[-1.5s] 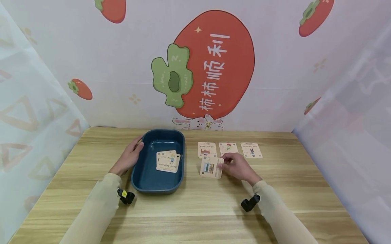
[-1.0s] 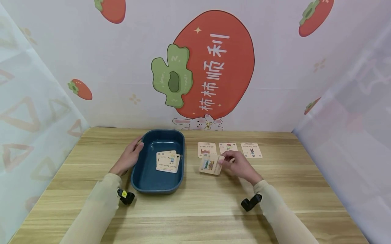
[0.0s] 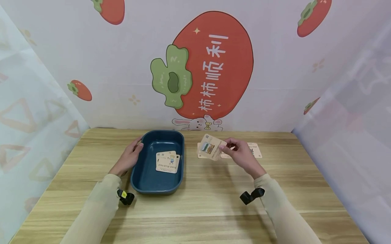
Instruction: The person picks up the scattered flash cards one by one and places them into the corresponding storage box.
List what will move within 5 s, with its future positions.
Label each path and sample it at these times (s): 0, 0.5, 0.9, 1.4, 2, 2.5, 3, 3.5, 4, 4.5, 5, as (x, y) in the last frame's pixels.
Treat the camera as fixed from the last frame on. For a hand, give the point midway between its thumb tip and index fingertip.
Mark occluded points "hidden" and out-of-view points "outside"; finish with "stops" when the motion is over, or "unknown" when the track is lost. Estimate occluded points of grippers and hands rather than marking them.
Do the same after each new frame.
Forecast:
flash card with blue and brown landscape picture: (211, 147) (205, 145) (195, 145) (181, 147) (172, 153) (172, 155) (168, 170) (165, 175) stops
right hand: (220, 147) (213, 145) (203, 145) (188, 147) (179, 151) (178, 154) (178, 155) (183, 155) (197, 154) (210, 154) (221, 155)

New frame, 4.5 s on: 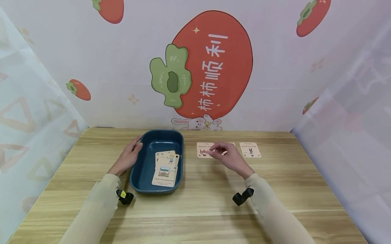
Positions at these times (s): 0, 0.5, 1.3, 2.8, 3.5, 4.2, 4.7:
right hand: (209, 153) (220, 154) (233, 157) (253, 153) (254, 151) (255, 151) (260, 151)

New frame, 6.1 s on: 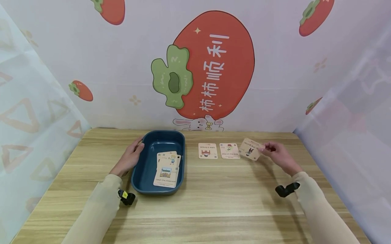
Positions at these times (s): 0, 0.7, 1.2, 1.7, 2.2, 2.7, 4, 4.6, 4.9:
flash card with rabbit picture: (250, 149) (243, 139) (233, 140) (223, 138) (211, 139) (196, 140) (173, 153) (173, 156) (171, 163)
right hand: (261, 150) (255, 141) (245, 141) (233, 140) (221, 138) (206, 140) (182, 151) (181, 156) (180, 157)

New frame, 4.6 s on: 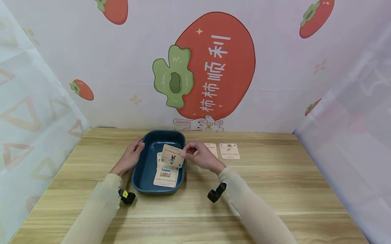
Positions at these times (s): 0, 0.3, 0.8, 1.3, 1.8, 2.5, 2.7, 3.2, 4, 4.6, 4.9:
flash card with rabbit picture: (173, 156) (171, 163) (165, 168) stops
right hand: (181, 155) (180, 156) (182, 155) (189, 154) (199, 153) (216, 153) (220, 153) (228, 152) (233, 151) stops

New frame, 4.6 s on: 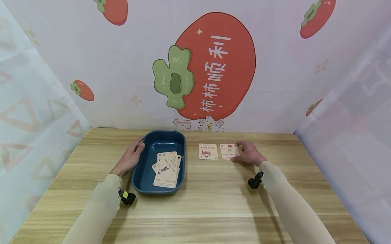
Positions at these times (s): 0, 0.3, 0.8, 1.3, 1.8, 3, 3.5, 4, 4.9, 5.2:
flash card with red and green picture: (230, 152) (230, 153) (233, 153) (233, 154) (232, 154) (227, 144) (224, 139) (216, 142) (189, 148) (182, 150)
right hand: (235, 152) (235, 153) (238, 152) (241, 152) (241, 152) (236, 143) (233, 139) (225, 141) (198, 146) (192, 148)

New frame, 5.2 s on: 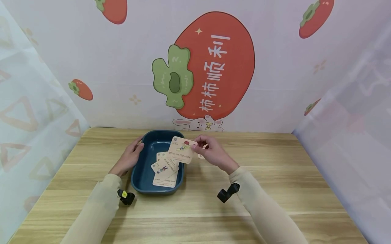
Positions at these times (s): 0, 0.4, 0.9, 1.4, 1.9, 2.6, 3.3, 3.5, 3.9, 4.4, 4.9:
flash card with red and green picture: (181, 150) (177, 152) (175, 157) (172, 159) (168, 173) (163, 177) stops
right hand: (191, 148) (186, 150) (184, 154) (181, 157) (180, 161) (187, 158) (203, 154) (207, 153) (211, 152) stops

